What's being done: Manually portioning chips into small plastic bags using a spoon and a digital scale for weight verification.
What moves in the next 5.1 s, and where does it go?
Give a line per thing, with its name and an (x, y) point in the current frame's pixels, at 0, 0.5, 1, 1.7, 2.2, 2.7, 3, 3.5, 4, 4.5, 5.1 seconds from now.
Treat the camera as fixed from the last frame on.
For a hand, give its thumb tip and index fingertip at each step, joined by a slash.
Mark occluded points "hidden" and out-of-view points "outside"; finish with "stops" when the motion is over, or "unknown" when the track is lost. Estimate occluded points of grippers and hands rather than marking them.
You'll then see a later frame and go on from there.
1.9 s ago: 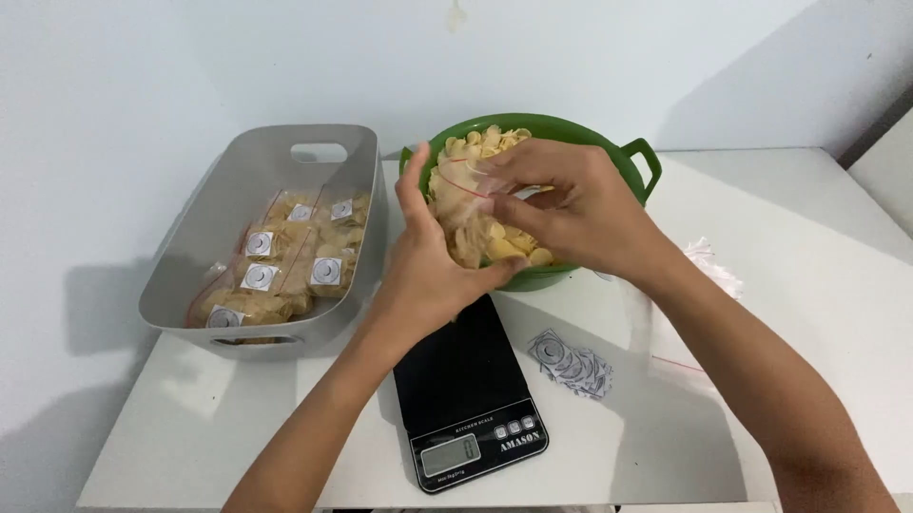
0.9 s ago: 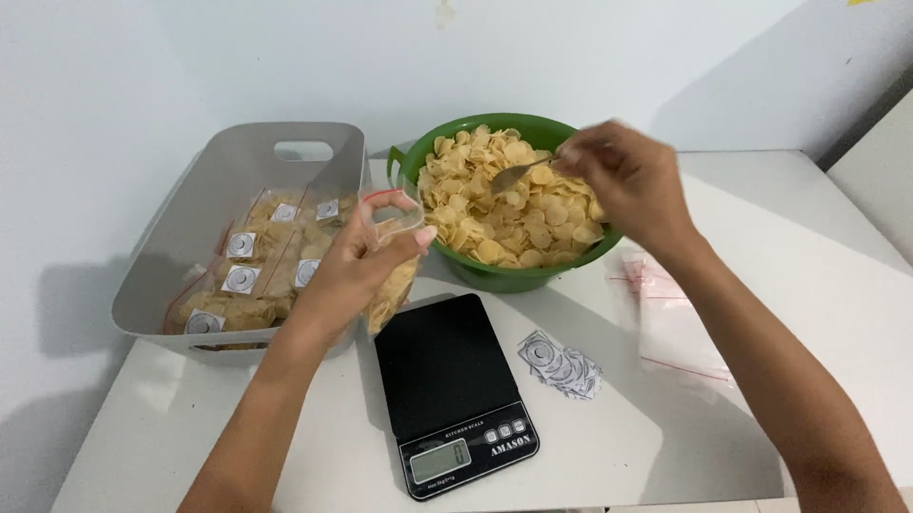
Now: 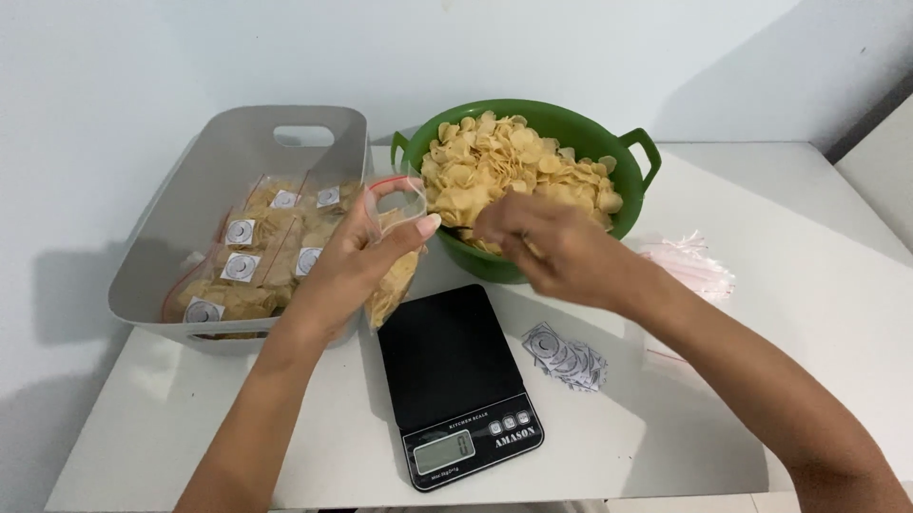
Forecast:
clear zip bag of chips: (395, 254) (395, 248) (401, 238) (406, 238) (411, 232) (427, 217) (434, 210) (453, 200) (457, 190) (426, 203) (435, 205)
metal spoon: (485, 235) (486, 212) (562, 166) (544, 209) (545, 200) (580, 164) (591, 117) (564, 116) (549, 75) (555, 147) (556, 176)
left hand: (428, 221)/(417, 182) (431, 235)/(415, 194) (438, 222)/(408, 181) (457, 221)/(426, 185) (456, 214)/(420, 179) (478, 223)/(428, 183) (477, 217)/(427, 180) (494, 217)/(439, 164) (494, 204)/(443, 168) (470, 206)/(415, 172) (483, 209)/(421, 177)
right hand: (493, 237)/(481, 241) (516, 246)/(493, 241) (608, 137)/(613, 147) (535, 206)/(530, 197) (549, 204)/(545, 193) (628, 153)/(625, 148) (649, 91)/(651, 90) (607, 71)/(599, 66) (607, 20)/(586, 39) (586, 102)/(575, 113) (584, 145)/(567, 159)

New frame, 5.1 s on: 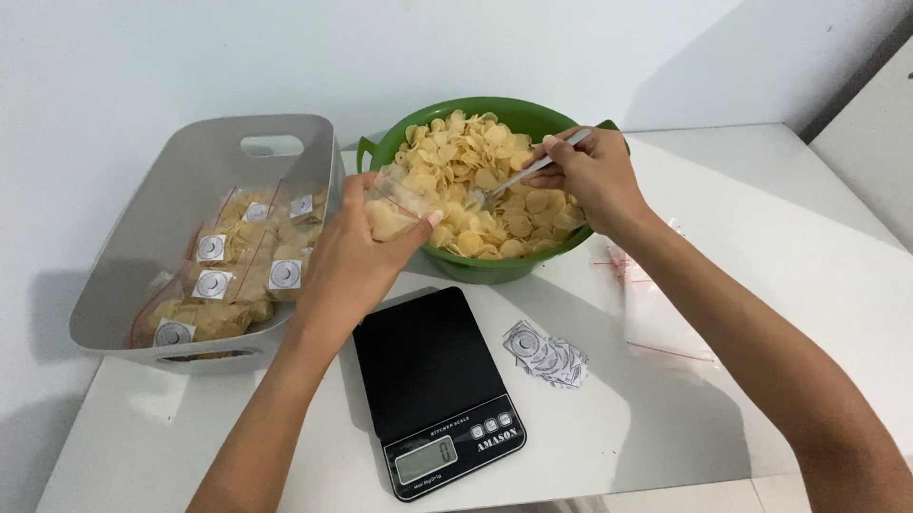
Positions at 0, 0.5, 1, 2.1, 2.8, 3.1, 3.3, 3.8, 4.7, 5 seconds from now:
clear zip bag of chips: (394, 211) (391, 206) (399, 202) (379, 187) (361, 244) (384, 260) (377, 287) (409, 334) (420, 361) (417, 362)
metal spoon: (525, 172) (517, 178) (528, 148) (518, 157) (508, 217) stops
left hand: (441, 213)/(381, 182) (440, 207)/(380, 172) (452, 214)/(385, 172) (435, 182)/(359, 148) (406, 262)/(342, 225) (425, 273)/(354, 243) (397, 307)/(357, 262) (417, 334)/(386, 301) (406, 319)/(361, 316) (373, 325)/(352, 315)
right hand: (551, 139)/(535, 154) (546, 150)/(534, 165) (572, 126)/(558, 132) (536, 172)/(522, 175) (515, 281)/(511, 243) (415, 323)/(422, 263) (427, 307)/(420, 275) (445, 356)/(438, 316) (460, 350)/(452, 331) (484, 324)/(485, 335)

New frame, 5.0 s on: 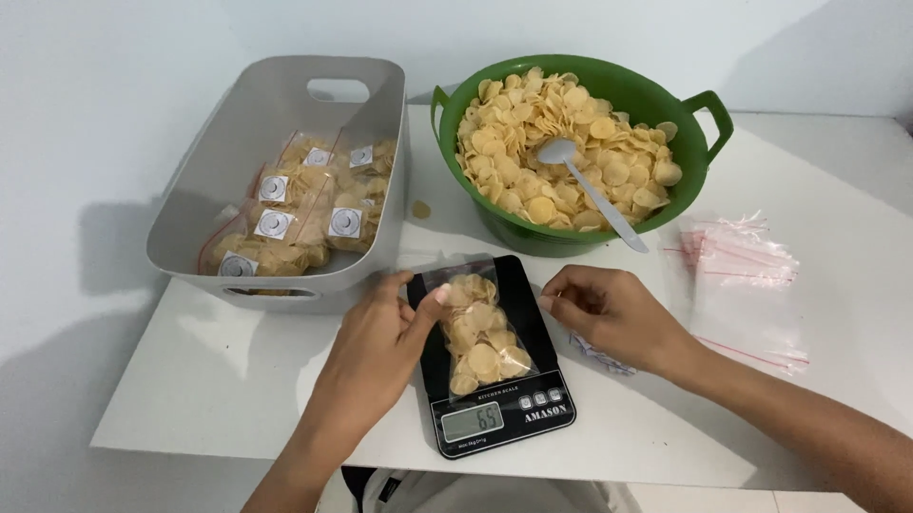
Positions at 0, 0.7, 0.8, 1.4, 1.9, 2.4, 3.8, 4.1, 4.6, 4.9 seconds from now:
clear zip bag of chips: (478, 331) (478, 331) (478, 331) (478, 332) (483, 335) (568, 174) (520, 123) (523, 132) (524, 144) (528, 148)
metal spoon: (588, 190) (588, 190) (588, 190) (588, 190) (588, 190) hidden (596, 188) (612, 140) (675, 77) (615, 96)
left hand: (440, 288)/(412, 276) (432, 283)/(414, 282) (431, 281)/(417, 285) (426, 269)/(422, 292) (442, 268)/(437, 298) (538, 62)/(525, 116) (546, 172)/(498, 109) (545, 188)/(504, 121) (539, 196)/(502, 128) (551, 191)/(511, 131)
right hand: (546, 301)/(544, 313) (540, 300)/(536, 311) (538, 299)/(533, 307) (495, 264)/(493, 281) (510, 266)/(517, 292) (592, 205)/(541, 125) (630, 245)/(629, 208) (656, 131)/(642, 124) (778, 45)/(748, 50) (691, 70)/(669, 71)

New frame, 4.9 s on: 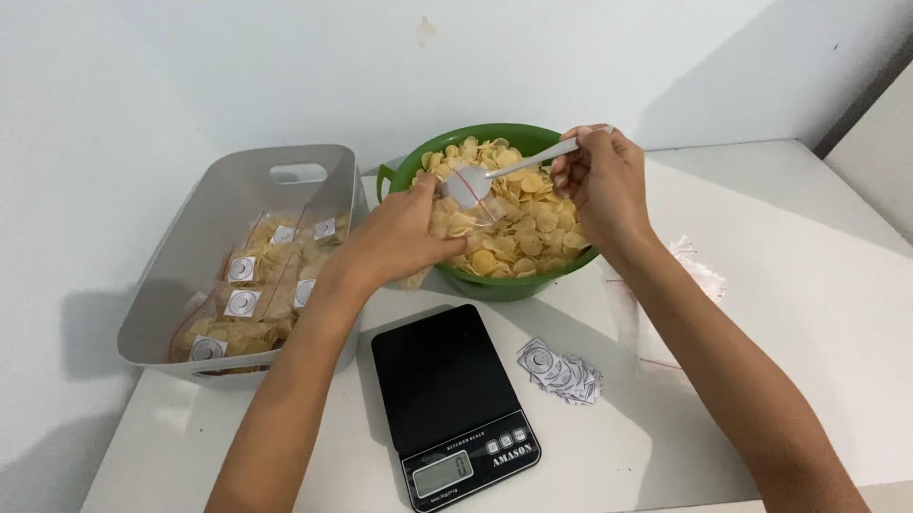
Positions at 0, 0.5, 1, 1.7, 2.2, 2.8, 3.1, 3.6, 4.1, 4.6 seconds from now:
clear zip bag of chips: (455, 215) (451, 208) (452, 205) (444, 200) (403, 270) (407, 335) (423, 359) (439, 372) stops
metal spoon: (528, 161) (541, 158) (573, 142) (576, 162) (543, 243) (529, 253) stops
left hand: (481, 247)/(444, 199) (473, 240)/(439, 201) (474, 235)/(431, 195) (462, 236)/(424, 197) (438, 310)/(380, 241) (446, 360)/(381, 308) (419, 358)/(404, 331) (425, 362)/(398, 333) (366, 358)/(372, 336) (368, 363)/(376, 352)
right hand: (581, 136)/(565, 138) (606, 128)/(584, 130) (638, 114)/(619, 117) (624, 139)/(608, 142) (565, 274)/(572, 255) (449, 389)/(439, 330) (450, 396)/(440, 348) (457, 403)/(454, 351) (497, 348)/(501, 338) (509, 338)/(514, 348)

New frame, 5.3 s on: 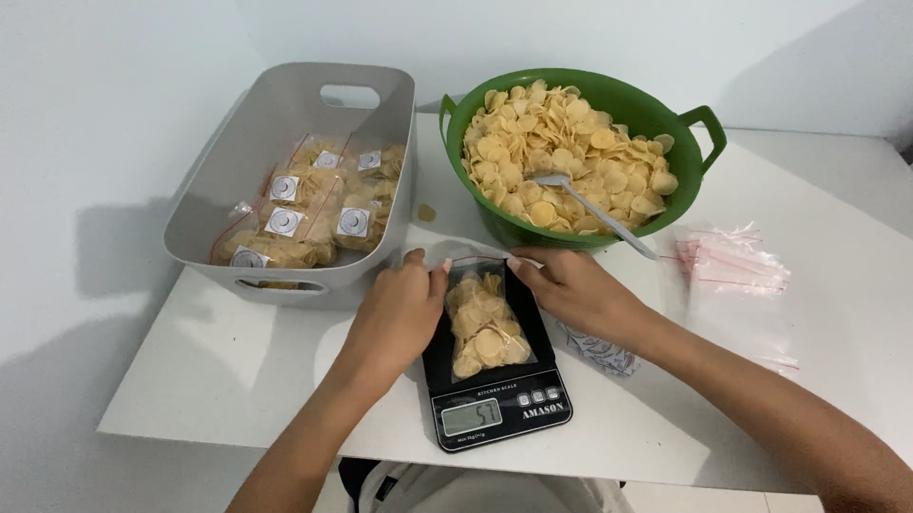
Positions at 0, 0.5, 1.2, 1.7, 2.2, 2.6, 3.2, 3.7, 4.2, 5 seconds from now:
clear zip bag of chips: (485, 321) (483, 318) (534, 176) (537, 125) (522, 138) (519, 143) (526, 144) (535, 144) (527, 142) (527, 144)
metal spoon: (593, 209) (593, 209) (593, 209) (593, 209) (601, 176) (675, 73) (597, 103) (612, 103) (622, 101) (623, 101)
left hand: (439, 268)/(422, 265) (451, 245)/(454, 260) (614, 257)/(464, 113) (544, 198)/(512, 167) (534, 197)/(490, 145) (511, 193)/(494, 136) (521, 188)/(493, 141) (522, 181)/(507, 139) (517, 178)/(502, 128) (518, 180)/(499, 144)
right hand: (514, 256)/(506, 254) (492, 251)/(484, 258) (580, 139)/(573, 164) (637, 164)/(692, 154) (644, 217)/(631, 177) (731, 45)/(715, 50) (670, 82)/(649, 78) (679, 73)/(664, 80) (689, 78)/(675, 76) (685, 63)/(669, 75)

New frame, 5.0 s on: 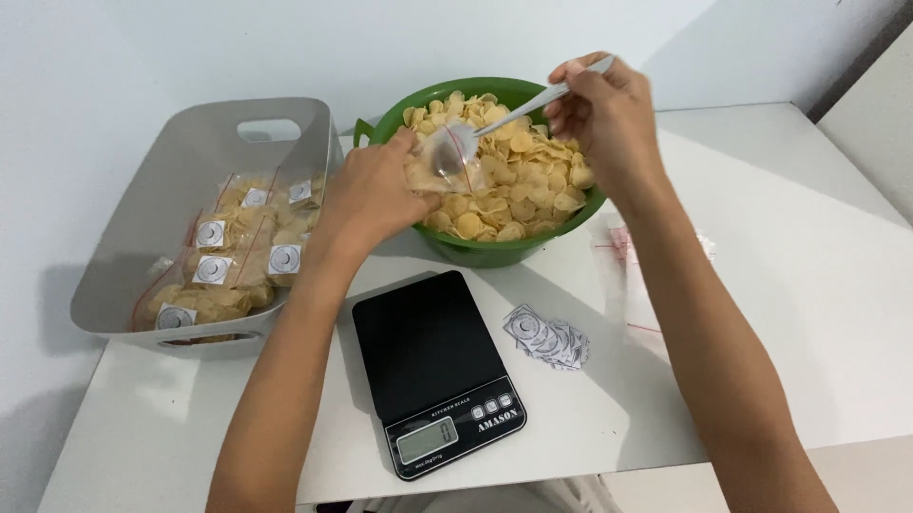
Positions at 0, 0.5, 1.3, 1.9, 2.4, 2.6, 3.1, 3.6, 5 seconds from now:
clear zip bag of chips: (439, 162) (435, 165) (437, 165) (418, 137) (416, 132) (423, 131) (460, 174) (413, 176) (419, 340)
metal spoon: (519, 111) (531, 109) (567, 85) (533, 173) (535, 188) (537, 188) (554, 198) stops
left hand: (437, 198)/(413, 166) (435, 201)/(413, 154) (438, 200)/(412, 154) (456, 152)/(386, 132) (455, 176)/(404, 116) (454, 180)/(413, 108) (482, 235)/(445, 144) (453, 219)/(413, 174) (360, 329)/(359, 324)
right hand: (568, 69)/(556, 82) (577, 61)/(565, 81) (605, 53)/(602, 63) (567, 216)/(579, 188) (576, 239)/(590, 206) (563, 242)/(591, 209) (517, 136)/(506, 142) (440, 213)/(453, 193) (504, 292)/(510, 317)

